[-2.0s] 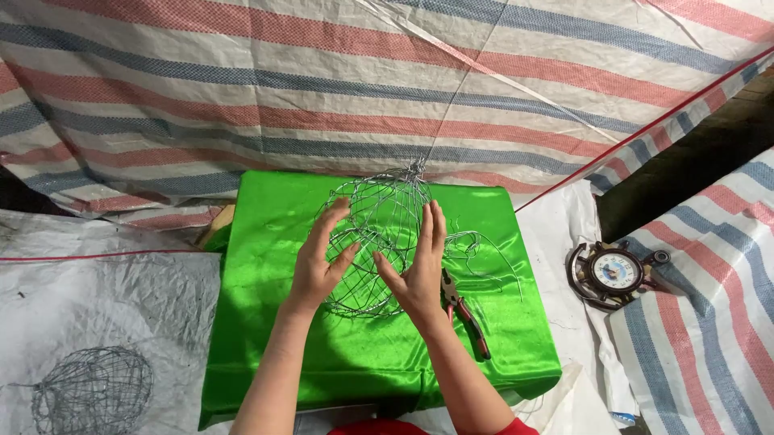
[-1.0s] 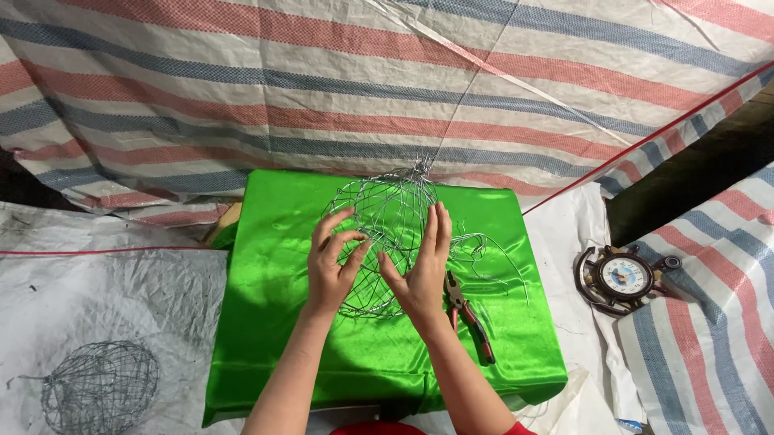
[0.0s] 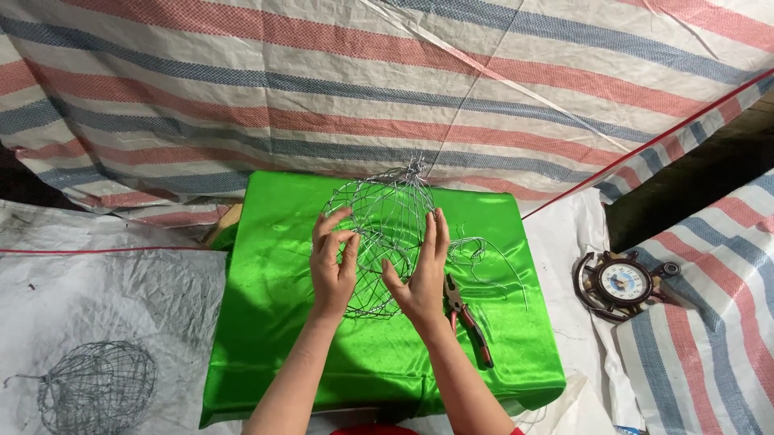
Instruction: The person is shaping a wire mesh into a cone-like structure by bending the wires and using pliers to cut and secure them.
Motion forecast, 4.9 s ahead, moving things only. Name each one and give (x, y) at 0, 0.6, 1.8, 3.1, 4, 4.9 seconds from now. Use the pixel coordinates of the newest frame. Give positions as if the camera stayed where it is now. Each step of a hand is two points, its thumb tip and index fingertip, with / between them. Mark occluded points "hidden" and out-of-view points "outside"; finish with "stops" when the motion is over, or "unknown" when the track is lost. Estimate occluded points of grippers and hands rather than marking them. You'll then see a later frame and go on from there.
cone-shaped silver wire cage: (377, 242) (380, 242) (374, 233) (372, 224) (364, 228) (365, 216)
left hand: (357, 235)/(359, 241) (352, 241)/(356, 237) (354, 229)/(347, 246) (349, 219)/(342, 239) (301, 225)/(307, 210) (307, 217)/(315, 211)
right hand: (383, 262)/(429, 212) (387, 261)/(432, 213) (372, 253)/(422, 206) (370, 244)/(411, 204) (365, 236)/(386, 196) (362, 215)/(375, 177)

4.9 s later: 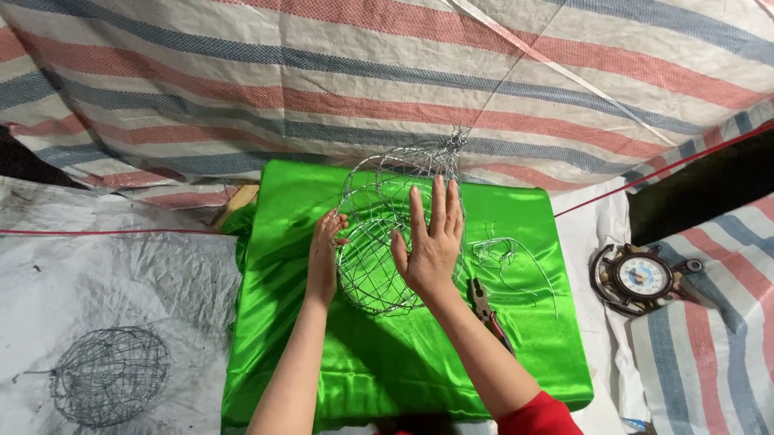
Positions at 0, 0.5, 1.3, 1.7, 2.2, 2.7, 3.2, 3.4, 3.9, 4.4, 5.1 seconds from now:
cone-shaped silver wire cage: (394, 225) (403, 234) (421, 235) (515, 231) (530, 260) (453, 292) (416, 299) (440, 299) (453, 299) (442, 299) (411, 269)
left hand: (330, 221)/(336, 212) (331, 224)/(334, 209) (324, 239)/(345, 216) (375, 263)/(358, 236) (307, 248)/(269, 223) (357, 289)/(371, 242) (337, 273)/(353, 237) (376, 278)/(382, 248) (399, 267)/(403, 269) (383, 272)/(384, 275) (331, 234)/(350, 230)
right hand: (394, 227)/(412, 187) (467, 283)/(509, 256) (470, 273)/(485, 257) (521, 278)/(520, 261) (527, 293)/(518, 269) (495, 291)/(484, 260) (474, 285)/(476, 257) (467, 278)/(464, 251) (459, 278)/(458, 254) (459, 276)/(453, 255) (467, 268)/(464, 239)

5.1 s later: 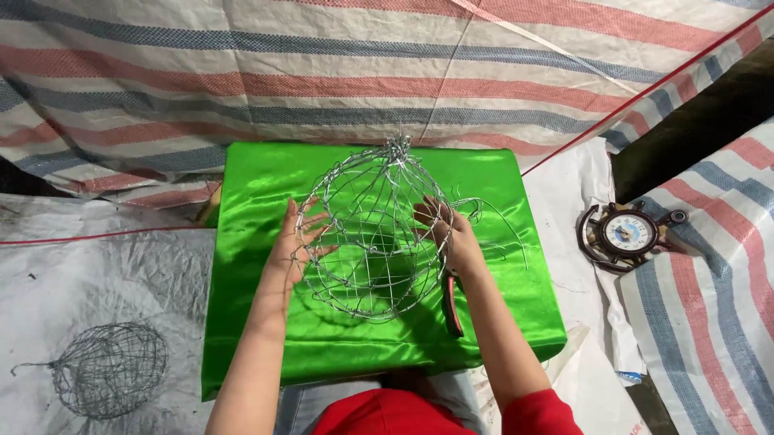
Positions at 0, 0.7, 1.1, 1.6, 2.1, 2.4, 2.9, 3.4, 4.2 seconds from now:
cone-shaped silver wire cage: (375, 230) (406, 223) (411, 226) (403, 246) (419, 238) (419, 249) (396, 233) (421, 227) (396, 227)
left hand: (289, 200)/(314, 199) (298, 215)/(329, 213) (338, 235)/(354, 223) (336, 237)/(352, 222) (316, 244)/(346, 221) (350, 245)/(370, 226) (349, 235)/(352, 227) (354, 252)/(356, 232) (311, 241)/(329, 248)
right hand: (429, 224)/(426, 197) (443, 218)/(442, 189) (451, 223)/(455, 194) (437, 233)/(423, 215) (438, 246)/(422, 222) (433, 246)/(413, 225) (443, 252)/(423, 232) (508, 206)/(506, 183) (514, 213)/(523, 187)

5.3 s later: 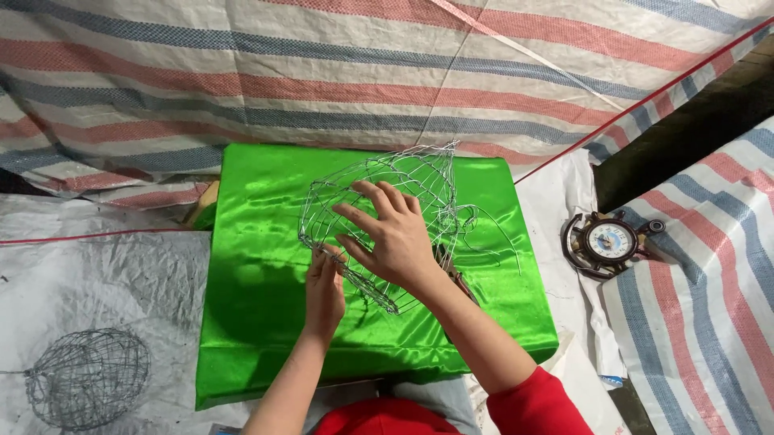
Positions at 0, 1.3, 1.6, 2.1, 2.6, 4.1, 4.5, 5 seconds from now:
cone-shaped silver wire cage: (382, 225) (379, 246) (380, 244) (378, 242) (389, 217) (384, 239) stops
left hand: (333, 249)/(337, 267) (287, 270)/(315, 275) (291, 271)/(311, 291) (295, 286)/(325, 269) (231, 237)/(253, 201) (297, 231)/(310, 206) (290, 217)/(311, 204) (295, 219)/(317, 208)
right hand: (338, 239)/(336, 208) (460, 251)/(479, 230) (459, 253)/(442, 235) (474, 249)/(448, 210) (458, 248)/(465, 199) (471, 205)/(421, 193) (468, 199)/(424, 187) (464, 201)/(433, 195)

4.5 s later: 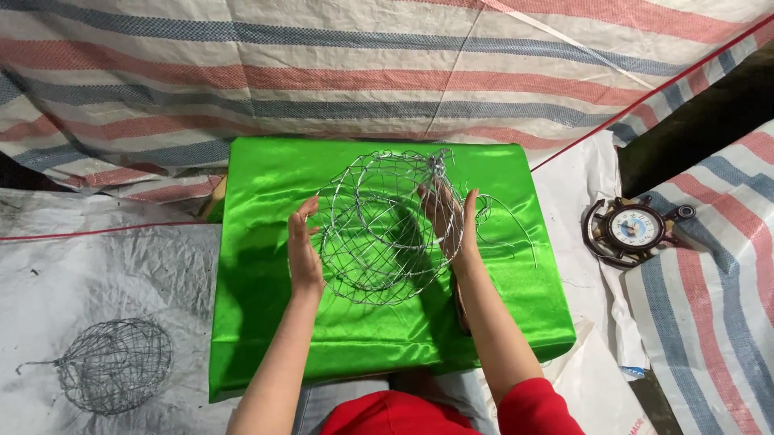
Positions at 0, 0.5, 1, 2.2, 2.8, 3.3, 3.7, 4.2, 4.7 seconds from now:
cone-shaped silver wire cage: (389, 227) (394, 230) (391, 238) (391, 230) (399, 236) (410, 214) (403, 211) (397, 202) (392, 202)
left hand: (295, 215)/(317, 200) (299, 217)/(323, 203) (303, 217)/(310, 198) (313, 223)/(325, 210) (310, 236)/(323, 210) (325, 261)/(331, 207) (325, 247)/(330, 209) (310, 244)/(335, 218) (305, 236)/(336, 218)
right hand: (480, 191)/(434, 178) (475, 194)/(444, 188) (490, 241)/(476, 184) (493, 246)/(490, 217) (465, 258)/(461, 239) (470, 243)/(470, 222) (463, 249)/(468, 226) (488, 266)/(478, 229) (455, 275)/(476, 233)

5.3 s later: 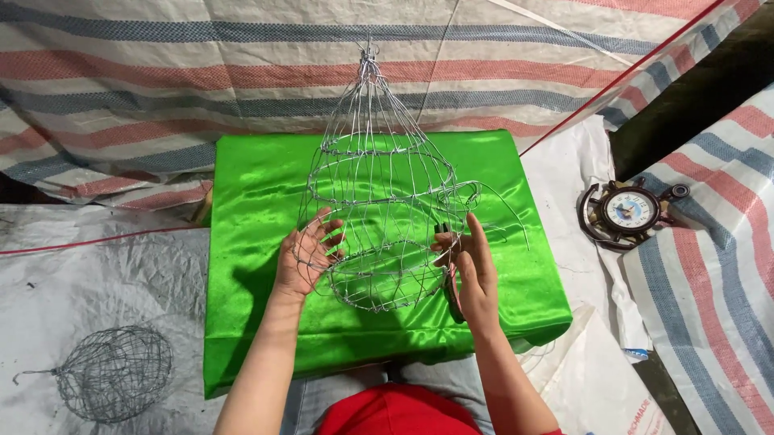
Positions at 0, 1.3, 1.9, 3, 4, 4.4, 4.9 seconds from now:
cone-shaped silver wire cage: (377, 199) (364, 193) (388, 198) (346, 189) (370, 201) stops
left hand: (292, 231)/(326, 209) (286, 229)/(330, 211) (291, 251)/(321, 202) (292, 239)/(260, 208) (329, 283)/(288, 220) (337, 276)/(289, 223) (386, 240)/(344, 188)
right hand: (466, 254)/(473, 216) (442, 250)/(444, 225) (453, 234)/(445, 222) (442, 237)/(437, 211) (440, 277)/(460, 243) (442, 260)/(450, 233) (458, 248)/(467, 225)

